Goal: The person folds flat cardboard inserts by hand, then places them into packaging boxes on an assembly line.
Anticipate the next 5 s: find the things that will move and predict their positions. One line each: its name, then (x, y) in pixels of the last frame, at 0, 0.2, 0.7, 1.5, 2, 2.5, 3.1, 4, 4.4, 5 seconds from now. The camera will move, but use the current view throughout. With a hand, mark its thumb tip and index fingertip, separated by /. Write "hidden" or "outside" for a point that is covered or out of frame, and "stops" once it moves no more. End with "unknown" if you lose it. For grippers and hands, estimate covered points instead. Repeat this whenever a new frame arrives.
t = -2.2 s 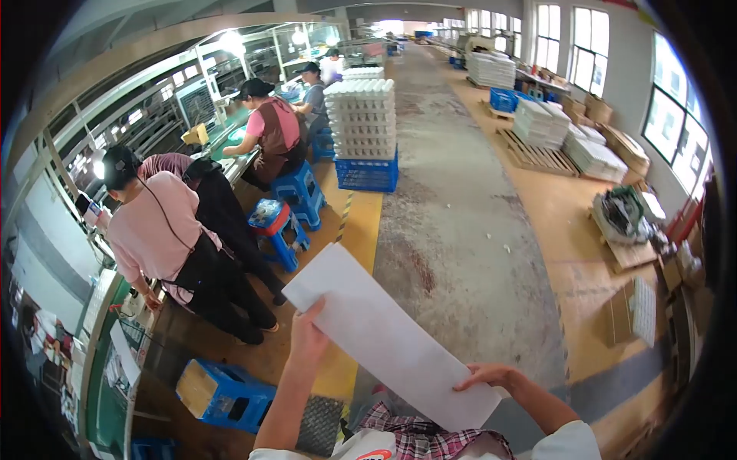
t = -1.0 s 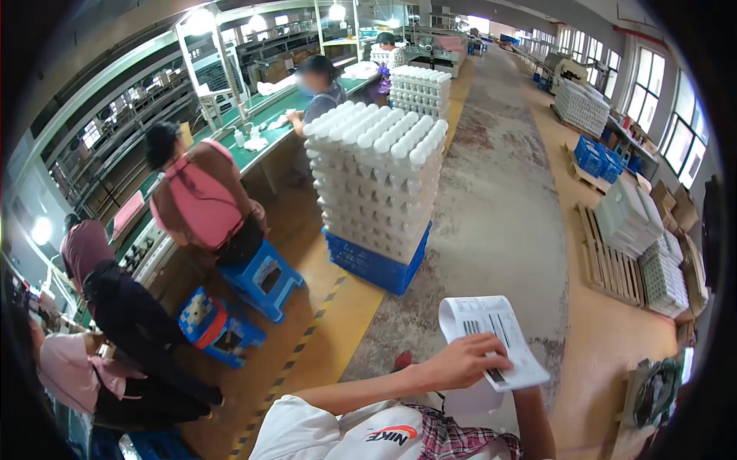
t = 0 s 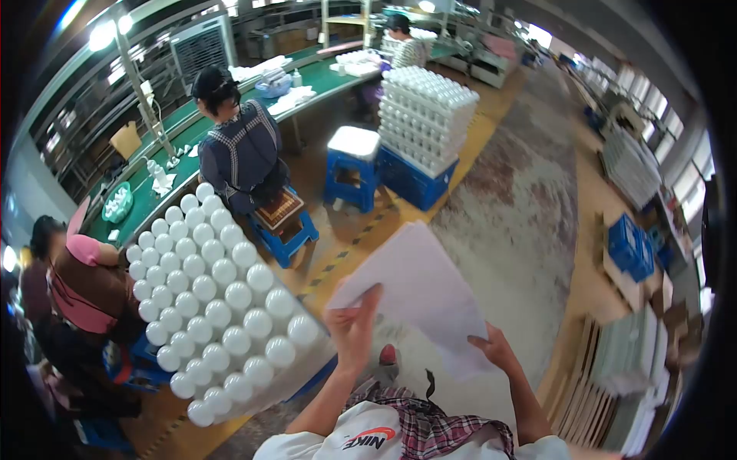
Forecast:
stack of long white paper sheets: (421, 293) (403, 221) (382, 125) (298, 79) (277, 61) (258, 54) (230, 89) (219, 83) (227, 51) (219, 67)
left hand: (378, 292)/(375, 285) (352, 198)/(348, 196) (337, 121)/(333, 122) (271, 77)/(268, 77) (249, 69)/(245, 72) (233, 64)/(231, 67) (210, 94)/(208, 96) (203, 79)/(202, 81) (219, 49)/(217, 50) (209, 65)/(205, 67)
right hand: (474, 341)/(473, 328) (479, 266)/(473, 250) (431, 132)/(423, 132) (332, 82)/(333, 85) (303, 54)/(301, 57) (272, 46)/(269, 46) (244, 65)/(243, 65) (249, 75)/(248, 75) (235, 70)/(233, 81) (233, 70)/(232, 71)

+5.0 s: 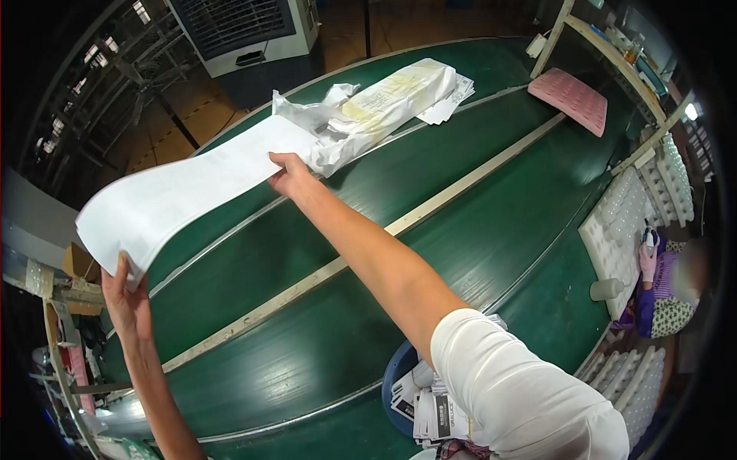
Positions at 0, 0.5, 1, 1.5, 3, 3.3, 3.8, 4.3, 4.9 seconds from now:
stack of long white paper sheets: (190, 186) (232, 177) (258, 174) (275, 192) (303, 156) (315, 153) (318, 126) (307, 147) (302, 157)
left hand: (122, 260)/(118, 246) (175, 231)/(169, 222) (201, 218)/(197, 214) (215, 214)/(208, 208) (254, 195)/(247, 189) (285, 178)/(277, 170) (303, 132)/(296, 128) (269, 163)/(266, 160) (276, 186)/(273, 183)
right hand: (270, 155)/(269, 149) (298, 151)/(302, 146) (323, 146)/(337, 143) (319, 154)/(327, 147) (318, 158)/(328, 150) (314, 171)/(317, 170) (404, 151)/(394, 150) (299, 168)/(294, 189) (318, 153)/(323, 144)

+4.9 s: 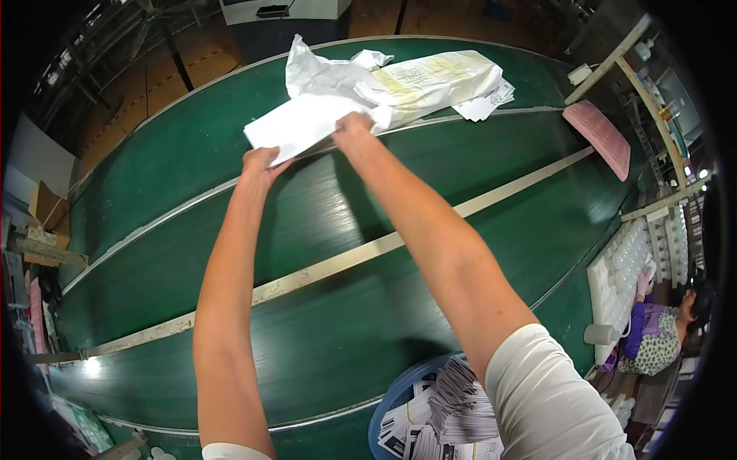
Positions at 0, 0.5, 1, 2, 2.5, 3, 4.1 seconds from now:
stack of long white paper sheets: (317, 118) (331, 112) hidden hidden hidden hidden hidden
left hand: (277, 147)/(274, 143) (316, 125)/(313, 121) (293, 201)/(290, 190) outside unknown
right hand: (337, 118)/(344, 110) (331, 122)/(327, 128) (536, 176)/(513, 162) unknown

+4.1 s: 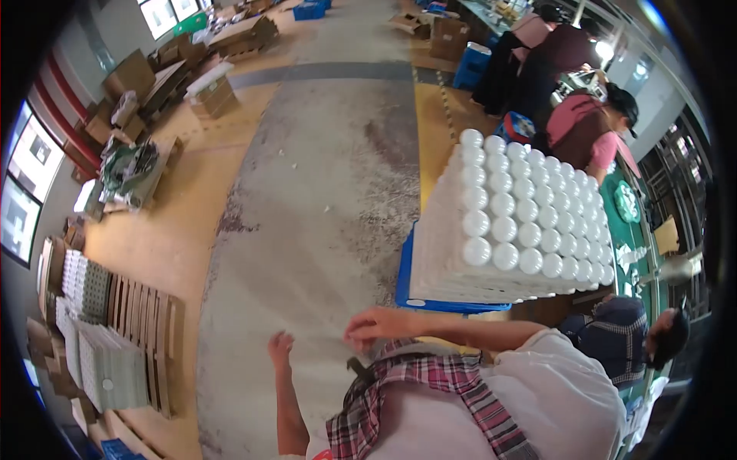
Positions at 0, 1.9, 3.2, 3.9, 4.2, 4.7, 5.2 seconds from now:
left hand: (286, 340)/(286, 335) (316, 37)/(317, 38) outside/(396, 1) outside outside (445, 2)/(446, 3) (467, 7)/(467, 8)
right hand: (354, 337)/(350, 343) (382, 85)/(384, 87) (421, 26)/(421, 27) (426, 12)/(425, 14) (439, 13)/(438, 15) (453, 12)/(453, 12) (495, 13)/(498, 14)

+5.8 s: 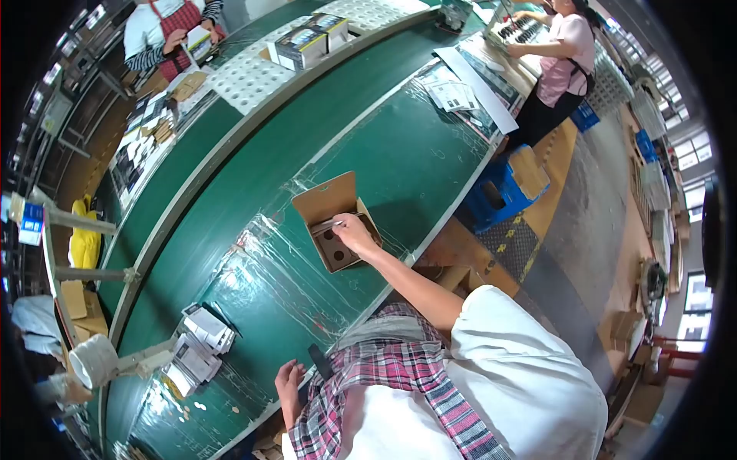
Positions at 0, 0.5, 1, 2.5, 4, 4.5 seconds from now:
small open cardboard packaging box: (339, 230) (339, 227) (331, 227) (320, 221) (325, 239) (300, 258)
folded white leaflet: (326, 225) (330, 222) (329, 223) (318, 224) (310, 241) (288, 256)
left hand: (294, 367)/(294, 361) (325, 250)/(307, 236) (321, 250)/(309, 239) (319, 252)/(317, 240) (315, 274)/(313, 263) (295, 285)/(277, 266)
right hand: (335, 227)/(334, 222) (336, 223)/(336, 218) (335, 226)/(333, 213) (322, 224)/(324, 220) (308, 230)/(305, 227) (286, 253)/(283, 252)

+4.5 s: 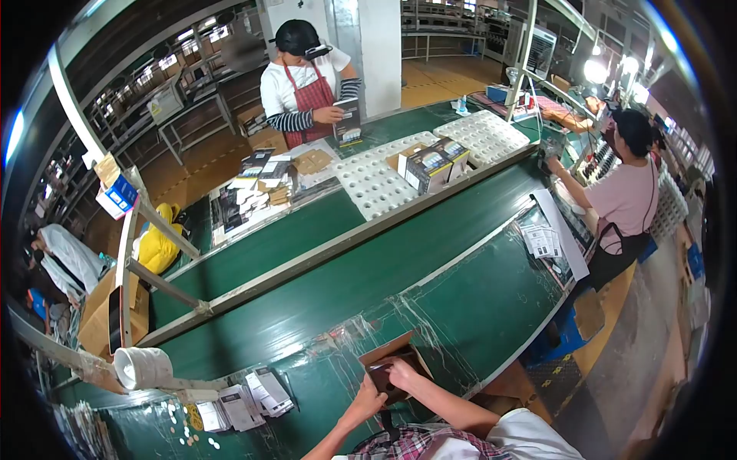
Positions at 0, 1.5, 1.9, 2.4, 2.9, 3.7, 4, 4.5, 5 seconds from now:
small open cardboard packaging box: (395, 370) (392, 366) (391, 366) (392, 366) (382, 363) (380, 354) (383, 356) (390, 364) (391, 367)
folded white leaflet: (381, 365) (386, 357) (386, 357) (385, 357) (378, 355) (367, 341) (377, 347) (384, 360) hidden
left hand: (385, 393)/(371, 371) (383, 389)/(375, 373) (385, 391)/(378, 375) (383, 391)/(378, 375) (369, 385)/(368, 383) (402, 383)/(397, 382) (399, 387)/(392, 385) (352, 407)/(348, 394) (332, 421)/(327, 409)
right hand: (380, 361)/(376, 359) (380, 380)/(375, 367) (383, 378)/(377, 369) (386, 379)/(380, 368) (381, 377)/(378, 373) (367, 369)/(368, 363) (376, 376)/(377, 369) (394, 387)/(392, 382) (387, 401)/(383, 388)

